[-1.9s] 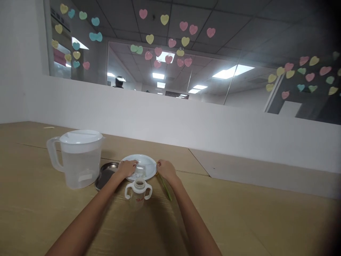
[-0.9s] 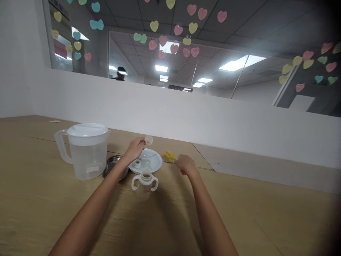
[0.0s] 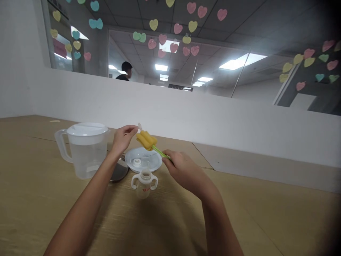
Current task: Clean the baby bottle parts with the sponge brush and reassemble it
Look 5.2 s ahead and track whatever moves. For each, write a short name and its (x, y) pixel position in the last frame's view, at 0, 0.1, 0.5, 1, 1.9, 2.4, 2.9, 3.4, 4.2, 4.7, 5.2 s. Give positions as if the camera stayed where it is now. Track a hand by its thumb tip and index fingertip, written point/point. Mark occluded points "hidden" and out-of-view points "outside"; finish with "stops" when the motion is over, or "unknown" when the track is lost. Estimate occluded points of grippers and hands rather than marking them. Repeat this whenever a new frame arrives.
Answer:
yellow sponge brush with green handle: (155, 148) (149, 152) (151, 146) (153, 148) (156, 151) (161, 152) (163, 150) (162, 141) (159, 140) (165, 138) (166, 143)
clear nipple with weighted straw: (139, 128) (142, 128) (146, 129) (147, 131) (131, 136) (120, 152) (110, 168) stops
clear bottle cap: (146, 163) (146, 163) (146, 163) (146, 163) (146, 163) (146, 163) (146, 162) (144, 140) (147, 133) (139, 130) (133, 135)
left hand: (138, 128)/(138, 129) (141, 129)/(141, 129) (146, 130)/(146, 129) (147, 133)/(147, 132) (130, 139)/(131, 140) unknown
right hand: (163, 158)/(163, 168) (161, 159)/(160, 168) (163, 155)/(161, 164) (162, 157)/(159, 165) (168, 158)/(165, 164) (172, 158)/(168, 161) (172, 156)/(168, 158) (170, 151)/(166, 152) (169, 149)/(162, 150) (173, 149)/(170, 152) (177, 152)/(173, 157)

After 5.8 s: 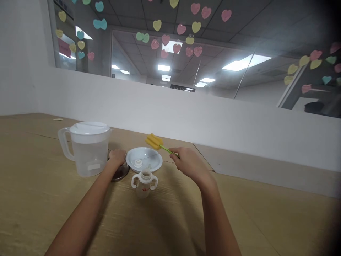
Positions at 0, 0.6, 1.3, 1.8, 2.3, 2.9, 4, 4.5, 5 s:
yellow sponge brush with green handle: (163, 147) (163, 147) (166, 149) (169, 153) (167, 153) (168, 154) (161, 144) (161, 141) (169, 134)
clear bottle cap: (128, 149) (121, 163) stops
clear silicone nipple: hidden (148, 162) (146, 141) (124, 153) (120, 168) hidden (119, 172) stops
white screw collar ring: (138, 164) (138, 164) (138, 164) (138, 164) (138, 164) (138, 164) (143, 135) (150, 131) (135, 128)
left hand: (121, 161)/(124, 156) (147, 166)/(149, 164) (147, 138)/(148, 135) (122, 155)/(124, 154) (127, 161)/(128, 158) (140, 156)/(140, 157) (145, 128)/(145, 134) (150, 133)/(147, 122) (140, 133)/(130, 115)
right hand: (174, 155)/(169, 159) (175, 154)/(171, 161) (177, 157)/(173, 161) (179, 159)/(175, 159) (179, 160)/(173, 159) (178, 160)/(173, 159) (173, 152)/(164, 152) (171, 149)/(163, 146) (178, 145)/(171, 142)

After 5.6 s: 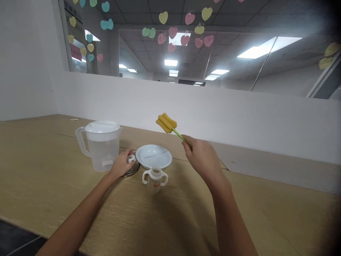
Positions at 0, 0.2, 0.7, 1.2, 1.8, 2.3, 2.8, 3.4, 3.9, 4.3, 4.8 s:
yellow sponge brush with green handle: (175, 131) (174, 133) (173, 134) (171, 140) (169, 161) (156, 169) (151, 163) (172, 138) (174, 143) (184, 148) (181, 156)
baby bottle with white handles: (155, 181) (155, 181) (155, 181) (155, 181) (140, 165) (141, 167) (141, 161) (137, 155) (137, 154) (150, 170) (158, 177)
white screw collar ring: (132, 159) (131, 165) (129, 167) (127, 170) stops
left hand: (133, 161)/(134, 152) (132, 167)/(136, 157) (138, 159)/(138, 160) (159, 184)/(157, 168) (152, 169)/(146, 157) (150, 172)/(147, 158) (147, 165)/(144, 154) (142, 158)/(139, 147) (138, 155)/(140, 145) (155, 177)/(150, 156) (161, 185)/(159, 165)
right hand: (187, 143)/(181, 144) (185, 144)/(181, 147) (185, 145)/(180, 148) (186, 148)/(182, 145) (188, 158)/(184, 164) (166, 164)/(162, 168) (155, 162)/(159, 165) (193, 136)/(194, 147) (186, 137)/(188, 146) (191, 143)/(193, 148) (186, 149)/(190, 151)

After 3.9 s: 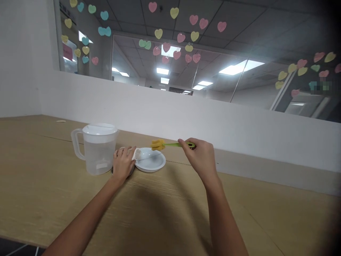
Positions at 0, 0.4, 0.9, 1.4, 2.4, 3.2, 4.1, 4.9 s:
yellow sponge brush with green handle: (170, 144) (177, 149) (174, 157) (170, 169) stops
baby bottle with white handles: (133, 156) (146, 170) (153, 178) (152, 176) (151, 176) (152, 176) (151, 181) (151, 181)
left hand: (135, 157)/(136, 148) (152, 176)/(147, 157) (157, 184)/(154, 165) (157, 182)/(152, 164) (156, 181)/(152, 164) (157, 182)/(152, 164) (130, 163)/(127, 166) (132, 167)/(127, 167)
right hand: (181, 139)/(182, 147) (183, 145)/(185, 150) (179, 151)/(182, 153) (175, 173)/(176, 176) (172, 181)/(174, 185) (172, 182)/(174, 185) (172, 182)/(174, 185) (171, 179)/(174, 186)

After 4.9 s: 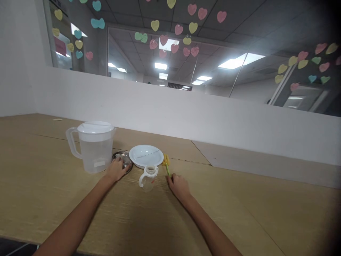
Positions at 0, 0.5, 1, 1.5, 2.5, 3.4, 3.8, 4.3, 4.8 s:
baby bottle with white handles: (149, 177) (146, 178) (140, 177) (139, 179) (146, 177) stops
clear nipple with weighted straw: hidden hidden hidden hidden hidden (134, 142) (139, 153) (139, 157) (141, 159)
thin wire straw brush: (147, 154) (147, 154) (147, 154) (147, 154) (147, 154) (149, 154) (153, 156) (154, 147) (151, 149)
right hand: (169, 175)/(172, 181) (148, 183)/(152, 179) (150, 180)/(150, 173) (148, 181)/(148, 173) (168, 162)/(164, 156) (157, 149)/(157, 150) (160, 146)/(159, 148) (157, 133)/(159, 124) (151, 141)/(149, 139)

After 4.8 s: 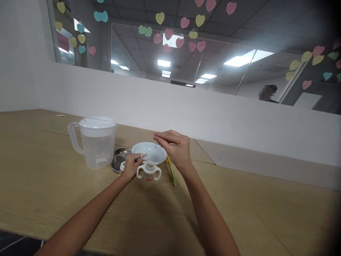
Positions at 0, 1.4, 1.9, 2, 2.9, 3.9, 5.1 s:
thin wire straw brush: (156, 146) (148, 148) (145, 151) (143, 152) hidden hidden hidden
right hand: (155, 137)/(153, 135) (150, 142)/(147, 140) (146, 149)/(143, 149) (145, 150)/(142, 151) (145, 157)/(140, 157) (143, 156)/(140, 155) (146, 154)/(142, 154)

